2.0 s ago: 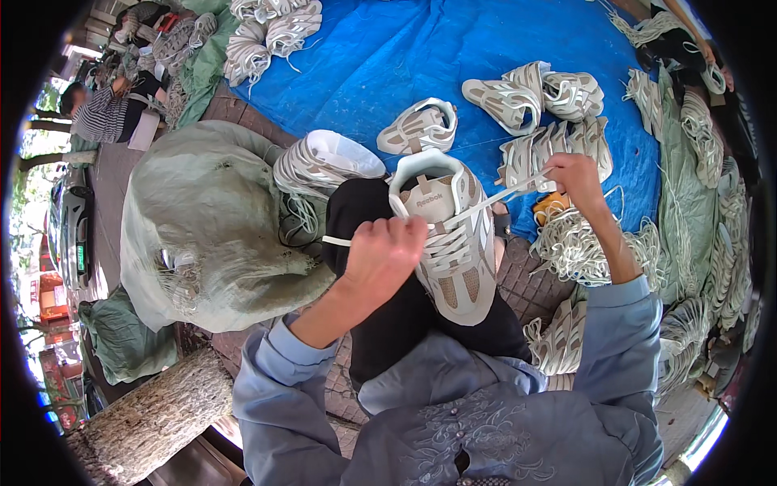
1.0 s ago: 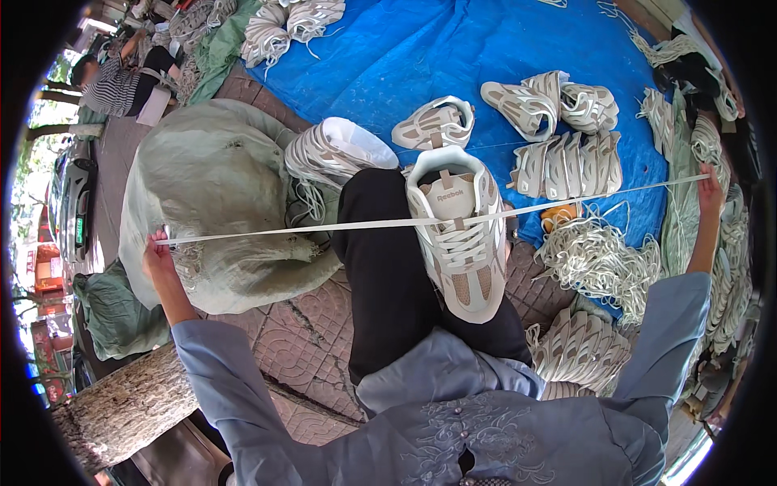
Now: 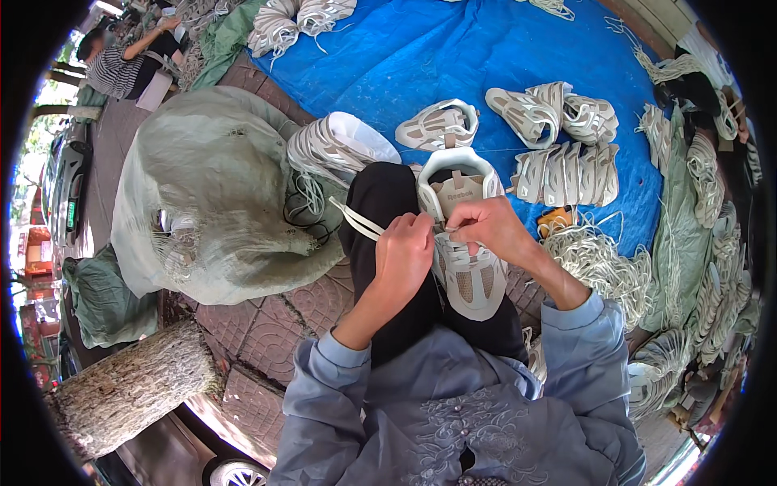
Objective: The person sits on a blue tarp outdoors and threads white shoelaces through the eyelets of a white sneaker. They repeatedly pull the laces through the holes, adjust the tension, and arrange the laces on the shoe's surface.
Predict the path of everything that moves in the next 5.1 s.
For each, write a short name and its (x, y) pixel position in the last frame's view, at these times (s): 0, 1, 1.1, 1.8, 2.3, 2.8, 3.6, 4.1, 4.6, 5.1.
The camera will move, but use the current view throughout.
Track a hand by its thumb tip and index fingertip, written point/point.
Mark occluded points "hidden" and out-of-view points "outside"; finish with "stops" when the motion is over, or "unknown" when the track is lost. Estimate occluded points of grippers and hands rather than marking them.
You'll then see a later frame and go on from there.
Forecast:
white flat shoelace: (437, 228) (449, 241) (456, 236) (462, 230) (460, 234) (462, 234) (468, 214) (463, 216) stops
left hand: (425, 231)/(429, 227) (428, 244)/(424, 238) (432, 235)/(426, 234) (448, 214)/(443, 217) (461, 208)/(463, 209) (460, 216)/(455, 216) (234, 151)/(239, 139) (395, 220)/(405, 204) (426, 226)/(431, 224) (426, 231)/(430, 229)
right hand: (454, 237)/(454, 234) (473, 246)/(471, 245) (496, 231)/(494, 228) (488, 226)/(489, 224) (485, 222)/(493, 224) (486, 226)/(489, 219) (608, 94)/(599, 93) (660, 101)/(650, 97) (653, 108)/(643, 106) (675, 88)/(672, 99)

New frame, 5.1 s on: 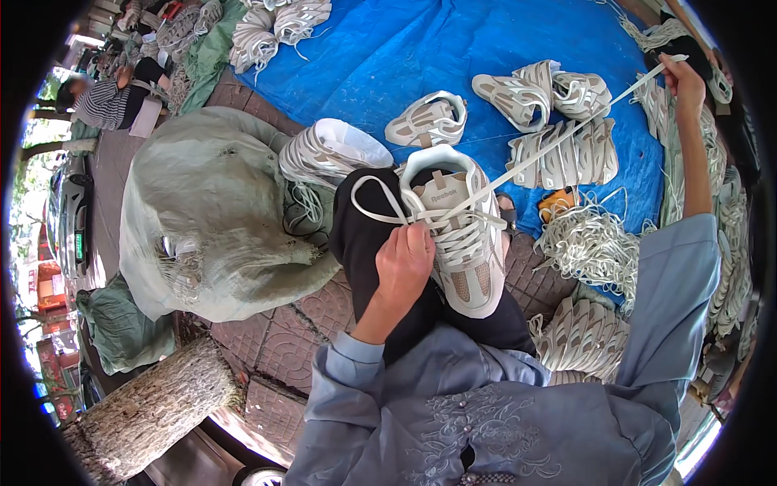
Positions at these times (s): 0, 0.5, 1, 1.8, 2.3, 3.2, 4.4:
white flat shoelace: (452, 215) (451, 213) (449, 214) (426, 214) (417, 213) (454, 226) (460, 225)
left hand: (418, 232)/(421, 230) (204, 224)/(202, 217) (202, 195)/(203, 187) (448, 224)/(453, 214) (468, 244)/(466, 246) (455, 235)/(456, 233) (442, 214)/(445, 202)
right hand: (663, 55)/(663, 66) (653, 55)/(649, 62) (612, 125)/(606, 122) (482, 227)/(485, 220) (476, 227)/(474, 222) (473, 226)/(470, 215) (493, 222)/(473, 205)

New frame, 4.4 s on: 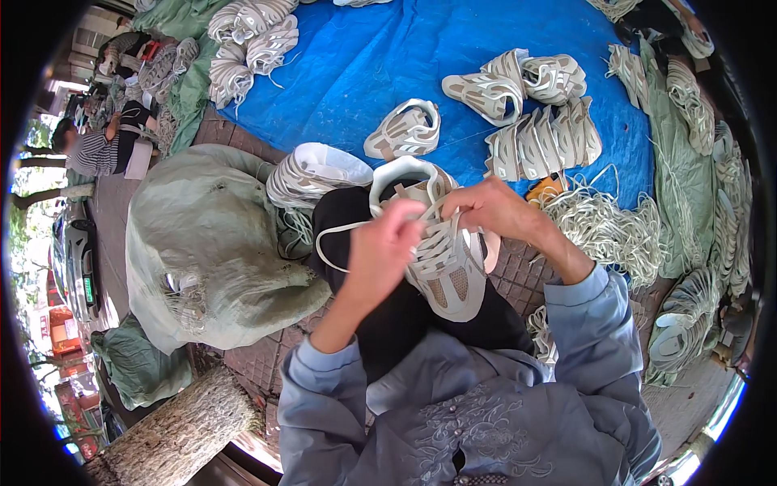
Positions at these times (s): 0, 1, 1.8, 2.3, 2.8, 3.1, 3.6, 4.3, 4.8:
white flat shoelace: (431, 231) (419, 226) (401, 227) (401, 235) (401, 238) (405, 237) (410, 239) (416, 243) (416, 249)
left hand: (409, 223)/(412, 211) (172, 272)/(174, 262) (389, 232)/(390, 229) (403, 255)/(400, 251) (411, 250)/(402, 236) (402, 250)/(399, 238) (393, 240)/(392, 240) (410, 216)/(410, 219) (416, 219)/(422, 221)
right hand: (467, 222)/(444, 209) (641, 71)/(630, 66) (411, 229)/(422, 232) (410, 234)/(430, 244) (414, 244)/(421, 250) (417, 238)/(423, 248) (436, 227)/(437, 221) (440, 224)/(454, 222) (445, 232)/(449, 230)

